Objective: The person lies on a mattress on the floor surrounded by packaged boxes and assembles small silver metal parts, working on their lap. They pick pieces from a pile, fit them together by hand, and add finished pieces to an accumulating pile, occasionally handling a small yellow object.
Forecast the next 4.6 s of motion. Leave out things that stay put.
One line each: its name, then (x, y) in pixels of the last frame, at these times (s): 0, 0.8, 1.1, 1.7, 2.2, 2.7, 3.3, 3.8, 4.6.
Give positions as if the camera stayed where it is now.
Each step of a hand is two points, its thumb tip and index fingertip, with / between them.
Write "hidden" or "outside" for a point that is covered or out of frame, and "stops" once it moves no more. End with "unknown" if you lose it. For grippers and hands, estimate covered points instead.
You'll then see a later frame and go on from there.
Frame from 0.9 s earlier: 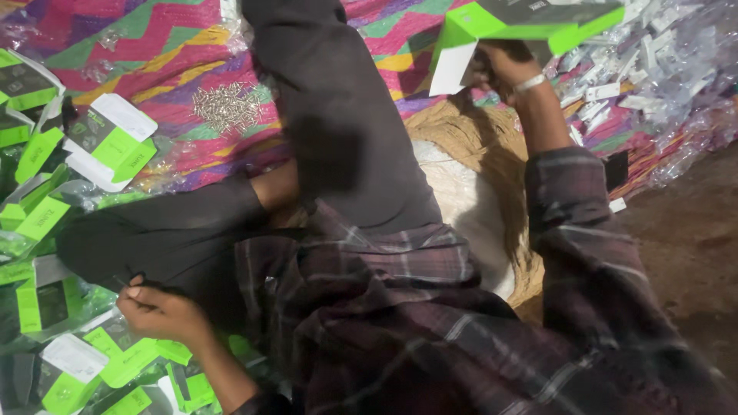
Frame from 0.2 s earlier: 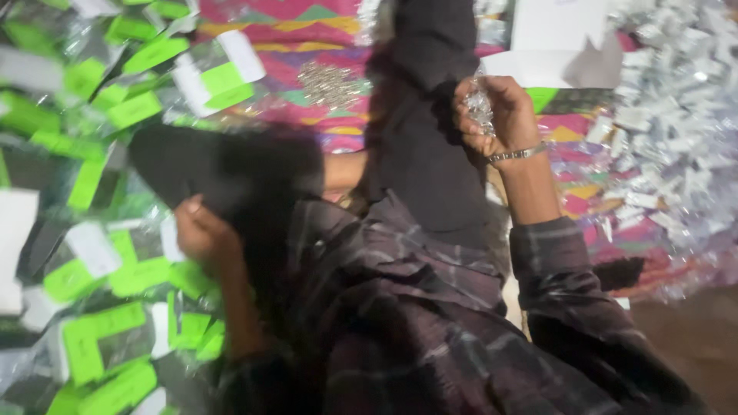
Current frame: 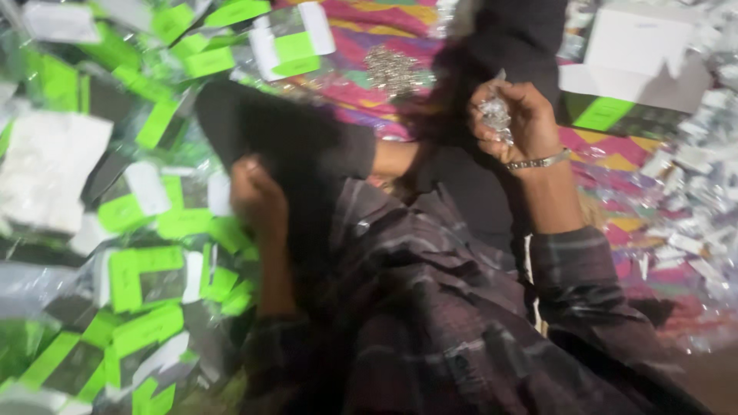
small clear plastic bag of screws: (495, 115) (403, 93) (406, 95) (411, 100) (405, 99) (403, 95) (401, 95) (408, 95) (374, 85)
small yellow-handled screwdriver: (244, 160) (265, 156) (269, 147) (326, 126) (348, 111) (368, 99) (380, 112) stops
left hand: (249, 163)/(255, 160) (263, 161)/(270, 154) (266, 154)/(273, 147) (337, 107)/(334, 103) (407, 75)/(401, 72) (393, 79)/(393, 65) (397, 78)/(401, 82) (410, 88)/(412, 89) (361, 65)/(367, 60)
right hand: (510, 86)/(486, 102) (398, 113)/(397, 108) (398, 117)/(398, 111) (401, 100)/(403, 91) (401, 97)/(400, 94) (408, 84)/(405, 84) (401, 104)/(405, 86) (415, 82)/(412, 90) (391, 124)/(396, 115)

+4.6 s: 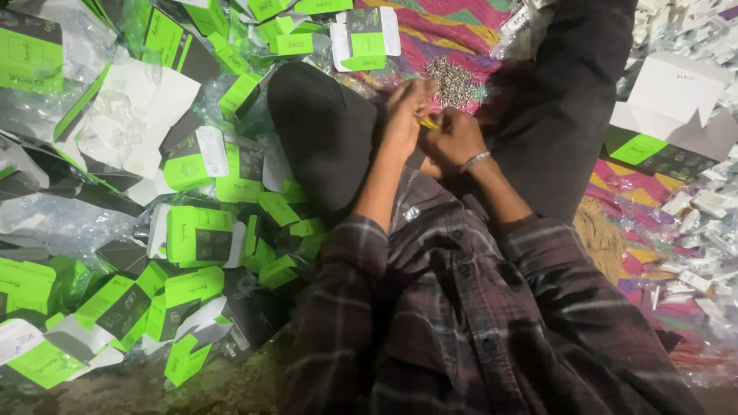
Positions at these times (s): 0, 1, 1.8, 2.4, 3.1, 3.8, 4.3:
small clear plastic bag of screws: (426, 92) (424, 98) (428, 100) (450, 105) (462, 83) (455, 85) hidden
small yellow-handled screwdriver: (428, 122) (435, 112) (447, 105) (465, 101) (507, 88) (496, 91) (412, 129)
left hand: (418, 71)/(423, 68) (426, 81)/(428, 81) (436, 95)/(428, 89) (459, 117)/(455, 132) (454, 69)/(451, 55) (448, 64)/(449, 58) (235, 97)/(195, 86)
right hand: (432, 132)/(438, 124) (438, 117)/(437, 102) (431, 106)/(428, 106) (466, 80)/(461, 96) (498, 69)/(491, 83) (482, 75)/(478, 88) (400, 146)/(400, 127)

